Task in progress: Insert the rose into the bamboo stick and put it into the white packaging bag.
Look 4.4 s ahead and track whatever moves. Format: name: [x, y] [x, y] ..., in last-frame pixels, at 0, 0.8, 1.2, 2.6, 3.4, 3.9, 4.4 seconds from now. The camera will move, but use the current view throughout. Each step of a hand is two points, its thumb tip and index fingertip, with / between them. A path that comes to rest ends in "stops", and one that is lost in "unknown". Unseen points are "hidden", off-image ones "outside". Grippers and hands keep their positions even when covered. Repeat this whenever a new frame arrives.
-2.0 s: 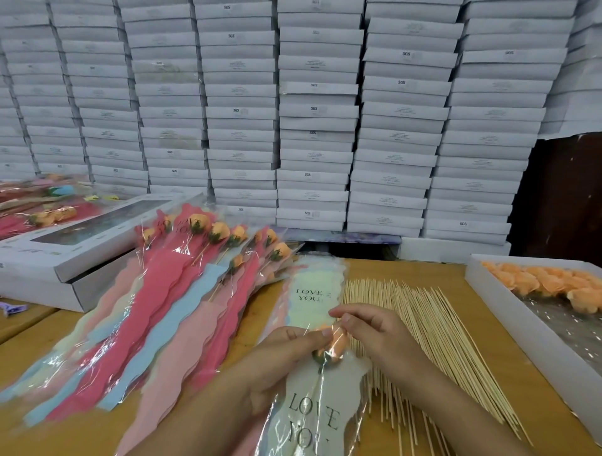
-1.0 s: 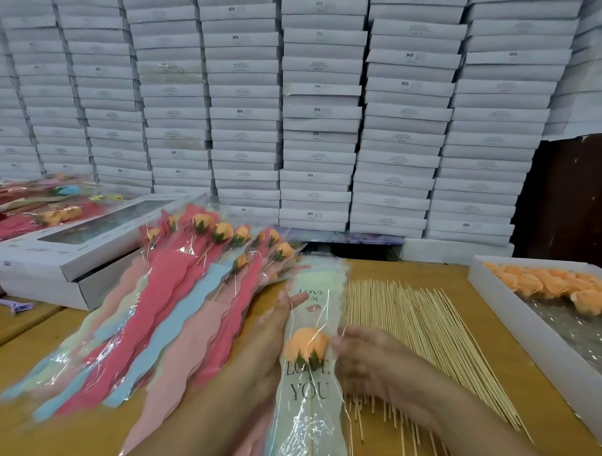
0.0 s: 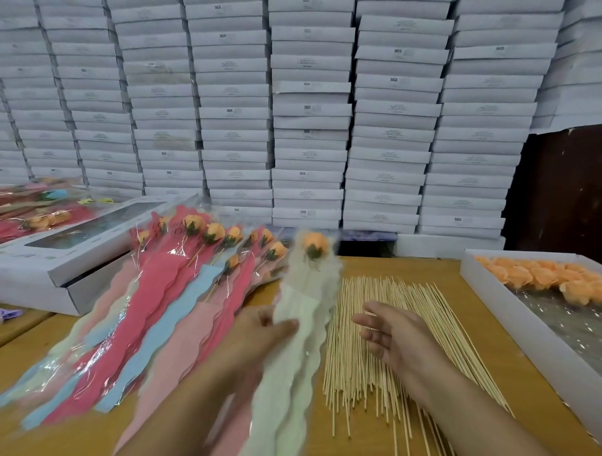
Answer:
white packaging bag with orange rose: [296, 338] [234, 317] [227, 325] stops
left hand: [295, 323]/[297, 329] [242, 317]/[244, 294] [323, 353]/[292, 343] unknown
right hand: [367, 304]/[361, 305] [385, 309]/[376, 300] [384, 311]/[378, 300] unknown

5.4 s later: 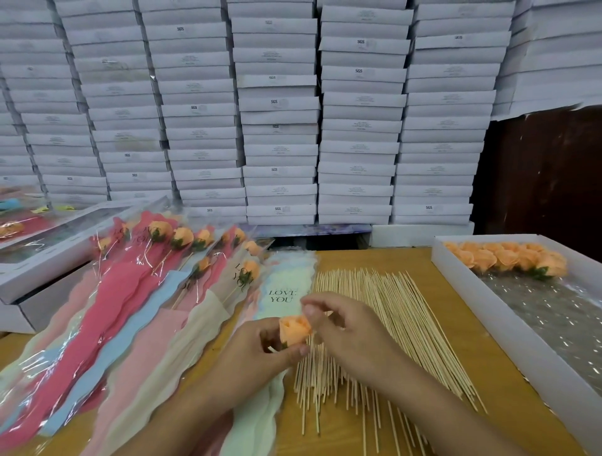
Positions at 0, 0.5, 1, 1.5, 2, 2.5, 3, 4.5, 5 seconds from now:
orange rose head: [294, 330] [277, 316] [271, 309] [252, 302] [222, 288] [218, 287] [222, 288] [272, 204] [274, 204]
bamboo stick: hidden hidden [363, 328] [358, 306] [337, 318] [320, 322] [323, 324] [337, 280] [338, 281]
left hand: [312, 342]/[306, 345] [293, 328]/[290, 315] [280, 320]/[280, 317] [269, 316]/[269, 308] [236, 295]/[245, 296] [230, 292]/[240, 292] [235, 295]/[244, 294] [295, 347]/[292, 316] [273, 347]/[251, 299]
right hand: [304, 308]/[295, 298] [354, 332]/[363, 342] [355, 321]/[366, 315] [359, 317]/[354, 304] [350, 316]/[352, 335] [351, 328]/[361, 351] [347, 328]/[353, 350] [357, 304]/[347, 313] [358, 302]/[348, 311]

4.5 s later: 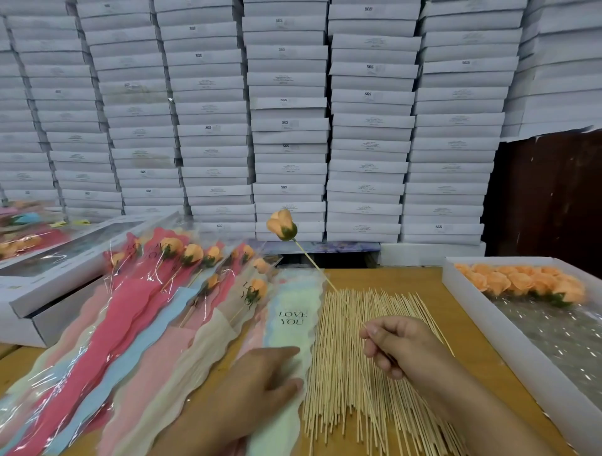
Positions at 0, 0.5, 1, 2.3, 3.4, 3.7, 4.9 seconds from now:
orange rose head: [282, 225] [284, 225] [285, 225] [339, 267] [355, 262] [306, 262] [321, 245]
bamboo stick: [346, 303] [347, 304] [349, 304] [358, 355] [374, 349] [347, 352] [339, 347]
white LOVE YOU packaging bag: [279, 381] [273, 382] [267, 383] [314, 405] [323, 412] [310, 416] [284, 427]
left hand: [303, 371]/[300, 338] [280, 370]/[258, 318] [261, 365]/[252, 326] [306, 393]/[302, 348] [317, 435]/[328, 408] [294, 341]/[307, 351] [296, 353]/[298, 355]
right hand: [366, 328]/[356, 337] [368, 326]/[357, 335] [367, 325]/[357, 334] [353, 363]/[343, 359] [361, 344]/[356, 343] [338, 369]/[333, 371] [333, 365]/[329, 365]

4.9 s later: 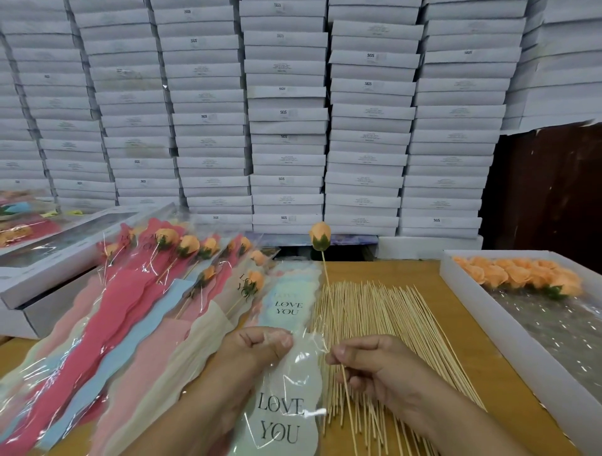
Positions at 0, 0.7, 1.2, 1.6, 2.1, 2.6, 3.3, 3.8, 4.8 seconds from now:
orange rose head: [321, 236] [408, 106] [362, 134] [340, 161] [335, 190] [340, 195] [323, 249] [301, 283] [307, 318]
bamboo stick: [338, 338] [379, 223] [347, 247] [325, 283] [318, 306] [322, 310] [303, 357] [291, 390] [297, 420]
white LOVE YOU packaging bag: [282, 418] [277, 427] [275, 428] [286, 423] [287, 428] [288, 432] [282, 429] [282, 426] [282, 432]
left hand: [295, 345]/[296, 346] [311, 367]/[301, 344] [309, 368]/[299, 345] [300, 335]/[299, 344] [309, 364]/[310, 356] [316, 385]/[312, 354] [310, 368]/[303, 326] [304, 365]/[304, 346] [310, 376]/[306, 356]
right hand: [332, 357]/[328, 357] [371, 233]/[367, 234] [341, 253]/[335, 257] [321, 285]/[316, 286] [311, 298]/[307, 306] [331, 252]/[319, 247] [327, 272]/[308, 268] [311, 312]/[287, 309] [314, 307]/[302, 297]

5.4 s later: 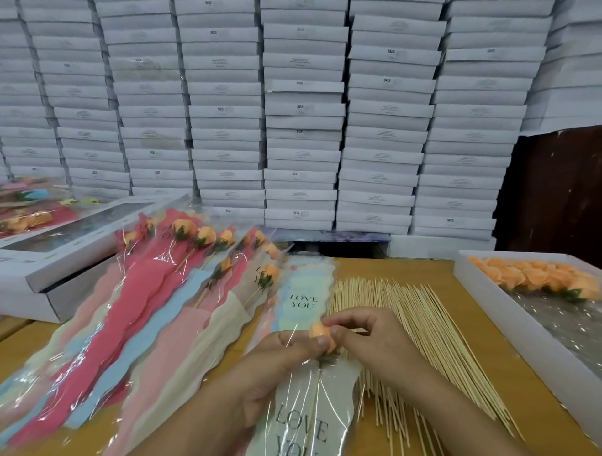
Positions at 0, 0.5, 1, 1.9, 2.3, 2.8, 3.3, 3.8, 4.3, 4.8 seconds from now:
orange rose head: [323, 337] [319, 362] [311, 378] [300, 354] [362, 294] [356, 277] [371, 256] [370, 241] [317, 195] [244, 229]
bamboo stick: [313, 423] [305, 428] [299, 434] hidden hidden hidden hidden hidden hidden hidden
white LOVE YOU packaging bag: [306, 425] [301, 423] [298, 424] [308, 409] [345, 382] [335, 366] [335, 346] [341, 342] [290, 318] [203, 324]
left hand: [332, 344]/[335, 349] [314, 328]/[326, 329] [306, 326]/[321, 328] [281, 300]/[296, 300] [344, 354]/[338, 358] [341, 376]/[342, 378] [343, 379]/[345, 376] [350, 383]/[345, 389] [299, 331]/[290, 345] [209, 318]/[203, 320]
right hand: [330, 326]/[320, 324] [325, 333]/[318, 309] [328, 328]/[323, 301] [304, 389]/[300, 378] [356, 318]/[354, 319] [347, 326]/[342, 327] [350, 320]/[346, 324] [344, 334]/[338, 331] [350, 318]/[344, 319] [360, 327]/[349, 320]

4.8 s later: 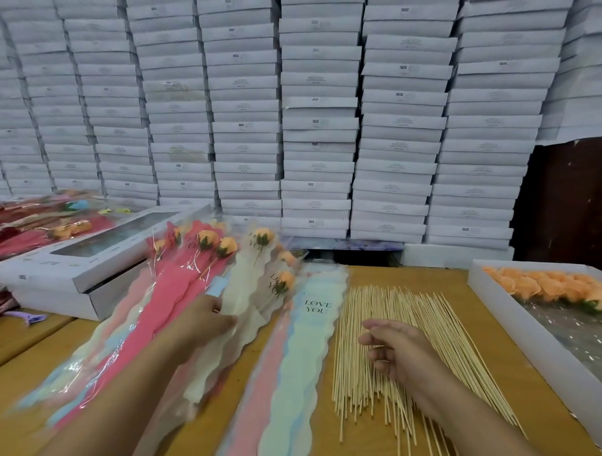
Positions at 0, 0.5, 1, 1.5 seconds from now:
orange rose head: [262, 238] [263, 242] [276, 251] [276, 251]
white LOVE YOU packaging bag: [226, 324] [221, 305] [232, 305] [232, 305]
left hand: [230, 319]/[225, 320] [218, 321]/[217, 311] [238, 324]/[231, 302] [264, 320]/[254, 293]

